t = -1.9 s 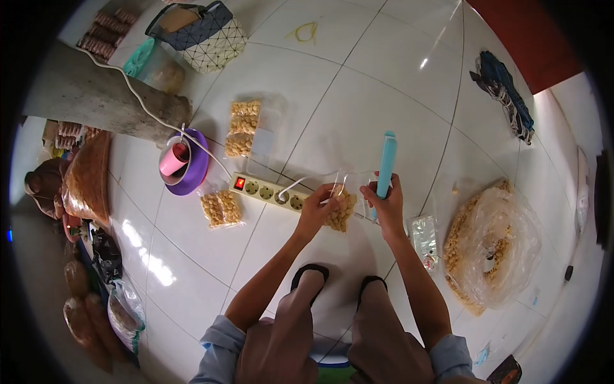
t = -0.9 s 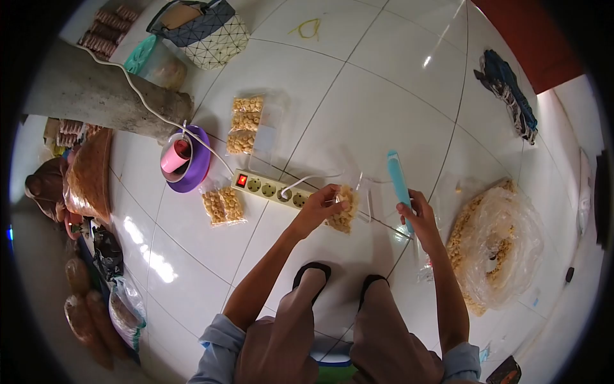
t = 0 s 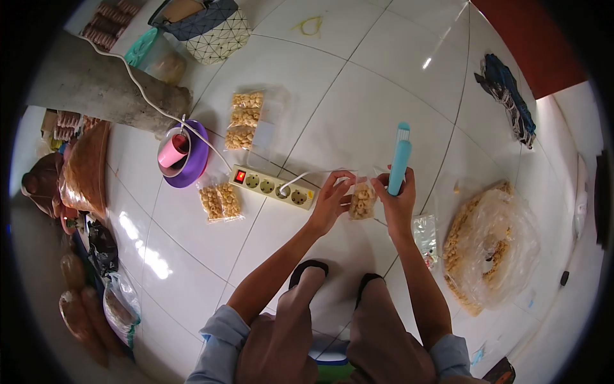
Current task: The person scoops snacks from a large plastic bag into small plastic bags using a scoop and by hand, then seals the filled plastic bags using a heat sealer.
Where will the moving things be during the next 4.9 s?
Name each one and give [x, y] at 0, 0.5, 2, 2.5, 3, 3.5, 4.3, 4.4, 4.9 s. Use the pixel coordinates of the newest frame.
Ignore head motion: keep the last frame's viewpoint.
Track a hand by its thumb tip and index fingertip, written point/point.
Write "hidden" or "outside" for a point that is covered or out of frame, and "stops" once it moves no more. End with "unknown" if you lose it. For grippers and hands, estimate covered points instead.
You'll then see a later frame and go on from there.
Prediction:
light blue heat sealer: [399, 161] [408, 160] [376, 194] [372, 190] stops
small filled snack bag: [362, 199] [362, 192] [342, 195] [344, 198] stops
left hand: [348, 181]/[351, 175] [345, 175]/[346, 174] [339, 173]/[338, 173] stops
right hand: [374, 179]/[390, 168] [381, 178]/[397, 168] [380, 218]/[388, 197] [376, 215]/[384, 195] [376, 213]/[382, 198] [378, 210]/[383, 200] [376, 208]/[381, 196] [376, 208]/[380, 197] [370, 213]/[382, 197]

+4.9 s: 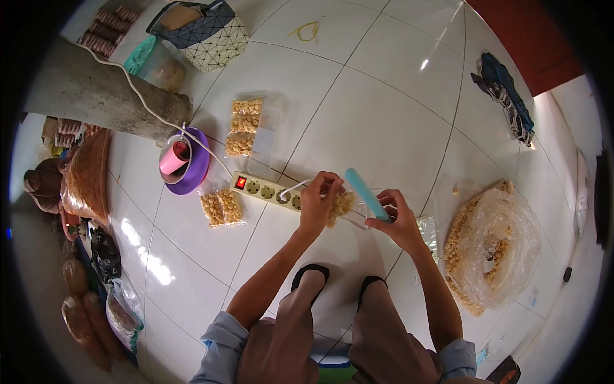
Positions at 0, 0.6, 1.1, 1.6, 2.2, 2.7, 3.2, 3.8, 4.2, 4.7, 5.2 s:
light blue heat sealer: [367, 195] [366, 192] [366, 193] [369, 194] [381, 206] [373, 208] stops
small filled snack bag: [342, 204] [340, 204] [340, 205] [338, 206] [338, 213] [344, 214] [183, 274] [211, 223] [202, 222] stops
left hand: [340, 181]/[339, 182] [337, 178]/[334, 180] [338, 179]/[335, 182] [335, 181]/[330, 183] [335, 190]/[332, 191] [325, 188]/[328, 189] [155, 300]/[155, 260] [205, 226]/[198, 222] [222, 222]/[204, 213] [275, 201]/[264, 202] [277, 198]/[272, 205]
right hand: [369, 216]/[381, 200] [372, 207]/[385, 201] [372, 209]/[384, 204] [378, 204]/[388, 198] [388, 199]/[390, 198] [359, 215]/[357, 206] [153, 264]/[169, 247] [209, 226]/[213, 219] [268, 211]/[274, 208] [279, 198]/[286, 190] [280, 197]/[289, 190]

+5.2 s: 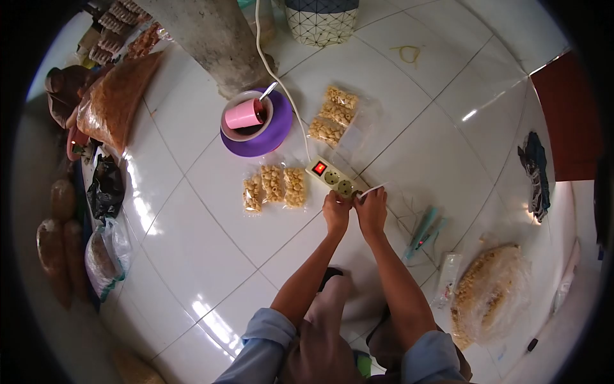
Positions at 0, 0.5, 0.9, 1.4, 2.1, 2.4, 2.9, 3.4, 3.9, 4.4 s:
left hand: [348, 197]/[340, 201] [348, 198]/[342, 199] [353, 200]/[346, 193] [359, 203]/[367, 186] [359, 208]/[367, 181] [389, 207]/[391, 181] [413, 238]/[416, 222] [479, 309]/[485, 296] [463, 258]/[467, 250] [463, 259]/[467, 251]
right hand: [357, 198]/[368, 194] [358, 198]/[366, 196] [363, 196]/[370, 192] [361, 196]/[371, 195] [373, 188]/[382, 190] [403, 190]/[403, 195] [437, 242]/[439, 240] [499, 340]/[498, 339] [455, 265]/[459, 259] [460, 254]/[459, 254]

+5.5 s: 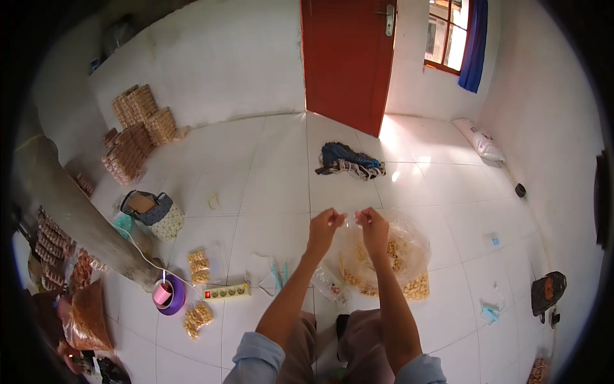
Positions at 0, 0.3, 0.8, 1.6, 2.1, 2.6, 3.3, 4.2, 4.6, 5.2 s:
small clear plastic bag: [351, 221] [344, 227] [347, 227] [345, 231] [343, 233] [352, 237] [357, 249] [354, 256] [350, 254] [364, 243]
left hand: [345, 217]/[339, 220] [340, 227]/[335, 227] [343, 231]/[340, 226] [340, 231]/[337, 227] [333, 240]/[334, 229] [351, 245]/[348, 204] [357, 256]/[354, 248] [356, 260]/[355, 253] [353, 259]/[351, 251] [366, 249]/[363, 238]
right hand: [358, 216]/[358, 218] [354, 224]/[353, 217] [355, 222]/[356, 218] [360, 226]/[362, 222] [360, 229]/[368, 229] [360, 230]/[366, 220] [386, 257]/[389, 248] [399, 257]/[400, 247] [373, 256]/[370, 247] [394, 259]/[398, 242]

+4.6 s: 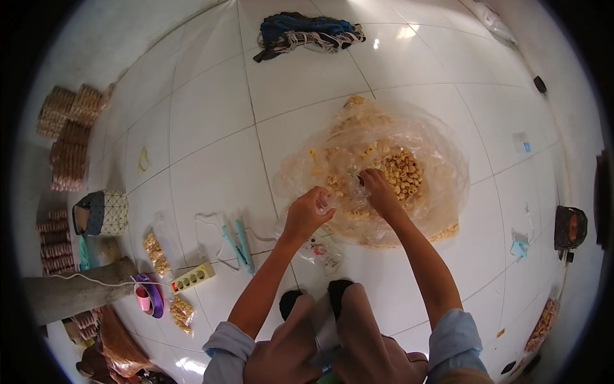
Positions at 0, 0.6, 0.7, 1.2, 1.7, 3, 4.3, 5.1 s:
small clear plastic bag: [326, 203] [346, 191] [358, 181] [370, 163] [364, 173] [347, 174] [236, 275] [235, 280]
white scoop: [366, 180] [395, 182] [406, 174] [429, 151] [401, 167] [391, 187] hidden hidden
left hand: [334, 210]/[327, 196] [353, 204]/[342, 180] [363, 196]/[353, 171] [382, 183]/[367, 148] [374, 186]/[369, 154] [370, 189]/[346, 164] [250, 263]/[238, 208] [275, 301]/[233, 236]
right hand: [369, 188]/[362, 172] [408, 202]/[415, 171] [418, 198]/[428, 165] [458, 186]/[458, 126] [438, 184]/[428, 141] [394, 200]/[406, 183] [216, 313]/[229, 320] [206, 274]/[208, 219]

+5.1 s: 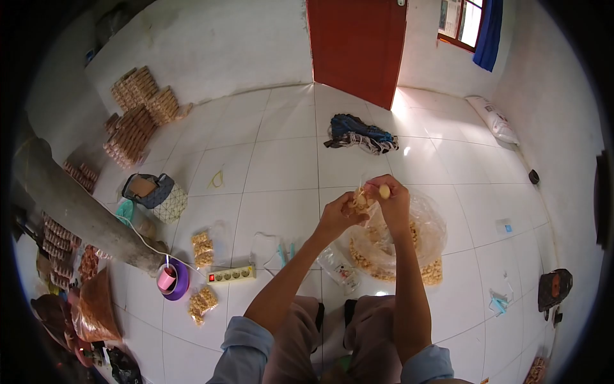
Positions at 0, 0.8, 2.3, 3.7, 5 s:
small clear plastic bag: [361, 202] [363, 200] [379, 239] [381, 228] [370, 199]
white scoop: hidden hidden [392, 238] [403, 221] [399, 243]
left hand: [365, 217]/[360, 194] [369, 210]/[361, 195] [382, 245]/[381, 234] [387, 234]/[379, 225] [383, 209]/[374, 194]
right hand: [366, 188]/[369, 179] [374, 186]/[379, 177] [397, 246]/[405, 234] [415, 226]/[416, 207] [376, 199]/[379, 186]

